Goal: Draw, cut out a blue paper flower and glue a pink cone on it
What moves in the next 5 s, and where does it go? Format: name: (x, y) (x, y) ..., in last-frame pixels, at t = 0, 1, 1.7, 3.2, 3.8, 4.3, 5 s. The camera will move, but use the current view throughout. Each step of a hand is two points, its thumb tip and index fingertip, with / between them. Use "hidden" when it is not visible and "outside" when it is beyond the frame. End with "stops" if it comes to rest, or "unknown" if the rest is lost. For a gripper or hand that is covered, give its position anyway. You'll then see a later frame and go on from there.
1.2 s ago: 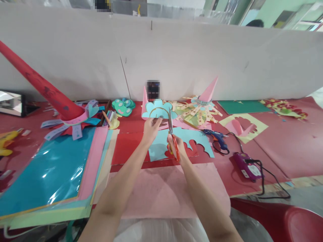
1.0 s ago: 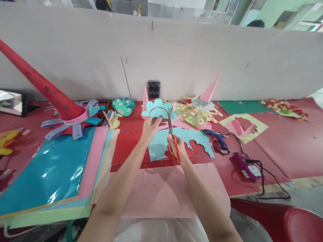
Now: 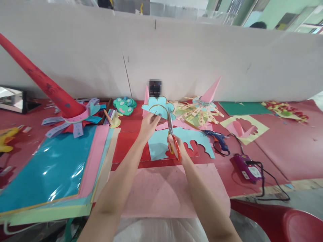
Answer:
light blue paper flower: (159, 106) (163, 109) (162, 109) (159, 108) (158, 109) (164, 113) (163, 113)
left hand: (163, 114)/(161, 115) (168, 117)/(166, 119) (166, 117)/(164, 119) (159, 117)/(161, 116) (156, 115)/(155, 119) (162, 119)/(158, 124) (160, 119)/(157, 124)

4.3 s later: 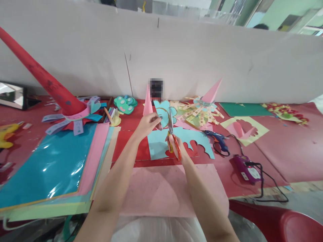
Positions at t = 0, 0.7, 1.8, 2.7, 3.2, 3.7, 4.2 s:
light blue paper flower: (165, 112) (164, 112) (162, 113) (160, 113) (165, 118) (163, 119) (162, 119)
left hand: (163, 118)/(159, 123) (161, 118)/(157, 123) (157, 118)/(153, 122) (154, 115)/(152, 118) (159, 119)/(155, 122) stops

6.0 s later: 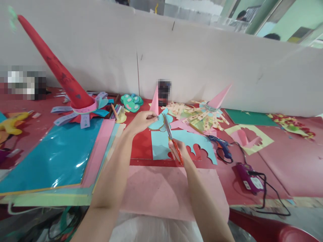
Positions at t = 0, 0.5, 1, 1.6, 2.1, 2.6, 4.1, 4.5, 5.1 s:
scissors with red and yellow handles: (172, 139) (172, 139) (173, 139) (172, 140) (172, 139) (172, 140) (172, 140) (172, 140) (196, 132)
light blue paper flower: (164, 122) (165, 125) (166, 125) (165, 126) (165, 127) (164, 127) (163, 125) (169, 126) (169, 126)
left hand: (159, 118)/(156, 122) (162, 121)/(160, 123) (162, 122)/(160, 124) (161, 123)/(159, 124) (161, 123)/(159, 125) (159, 121)/(158, 123) (157, 119)/(155, 122) (156, 118)/(155, 121) (150, 117)/(150, 114)
right hand: (167, 141)/(173, 148) (169, 140)/(168, 146) (170, 140)/(170, 147) (169, 140)/(170, 148) (169, 140)/(171, 149) (169, 140)/(172, 149) (167, 140)/(172, 150) (168, 140)/(174, 150) (191, 131)/(187, 139)

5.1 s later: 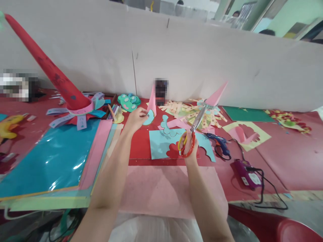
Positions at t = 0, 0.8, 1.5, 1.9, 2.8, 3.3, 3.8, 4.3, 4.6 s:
scissors with red and yellow handles: (193, 130) (197, 131) (198, 130) (186, 128) (185, 135) stops
light blue paper flower: (165, 126) (165, 126) (165, 126) (165, 126) (174, 126) (173, 129) (172, 126) stops
blue semicircular paper offcut: (149, 118) (137, 116) stops
left hand: (147, 117)/(147, 114) (164, 126)/(166, 120) (177, 142)/(179, 135) (175, 138)/(177, 131) (169, 127)/(165, 128) (166, 124)/(166, 122) (167, 130)/(165, 126) (168, 131)/(163, 129) (166, 131)/(163, 129)
right hand: (188, 129)/(184, 138) (190, 128)/(187, 137) (188, 130)/(189, 136) (183, 136)/(185, 133) (191, 126)/(185, 125) (184, 130)/(185, 124) (183, 129)/(182, 127) stops

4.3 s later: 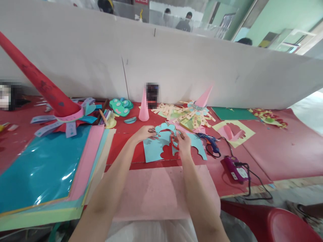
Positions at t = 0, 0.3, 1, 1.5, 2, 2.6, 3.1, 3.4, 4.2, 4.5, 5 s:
light blue paper flower: (165, 128) (165, 128) (169, 127) (172, 126) (176, 126) (175, 123) (161, 138) (158, 135) (162, 136) (162, 138) (161, 141)
pink paper cone: (144, 109) (144, 109) (145, 106) (150, 113) (157, 134) (150, 134) stops
left hand: (161, 134)/(156, 132) (160, 134)/(156, 132) (147, 109)/(135, 99) (149, 104)/(145, 89) (152, 119)/(152, 115) (136, 132)/(135, 124) (144, 142)/(151, 138) (147, 137)/(147, 135) (149, 143)/(153, 142) (156, 146)/(157, 145) (159, 147)/(160, 146)
right hand: (176, 131)/(175, 129) (176, 131)/(175, 129) (178, 130)/(178, 129) (181, 129)/(179, 129) (184, 129)/(183, 131) (185, 130)/(185, 131) (173, 135)/(174, 138) (169, 134)/(172, 139) (169, 135)/(171, 138) (170, 134)/(170, 136) (170, 134)/(170, 133)

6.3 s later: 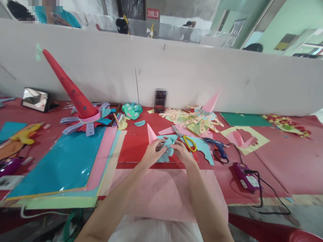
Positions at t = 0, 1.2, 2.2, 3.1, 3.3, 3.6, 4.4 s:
light blue paper flower: (168, 146) (166, 151) (167, 166) (174, 143) (175, 143) (170, 142) (173, 140)
left hand: (167, 147)/(167, 143) (167, 148)/(168, 144) (171, 151)/(168, 154) (171, 151)/(169, 148) (171, 153)/(168, 149) (171, 150)/(167, 146) (168, 145)/(165, 148)
right hand: (170, 144)/(168, 140) (168, 143)/(172, 146) (170, 152)/(171, 153) (186, 134)/(184, 140) (189, 132)/(180, 140) (175, 137)/(171, 142) (185, 135)/(186, 138)

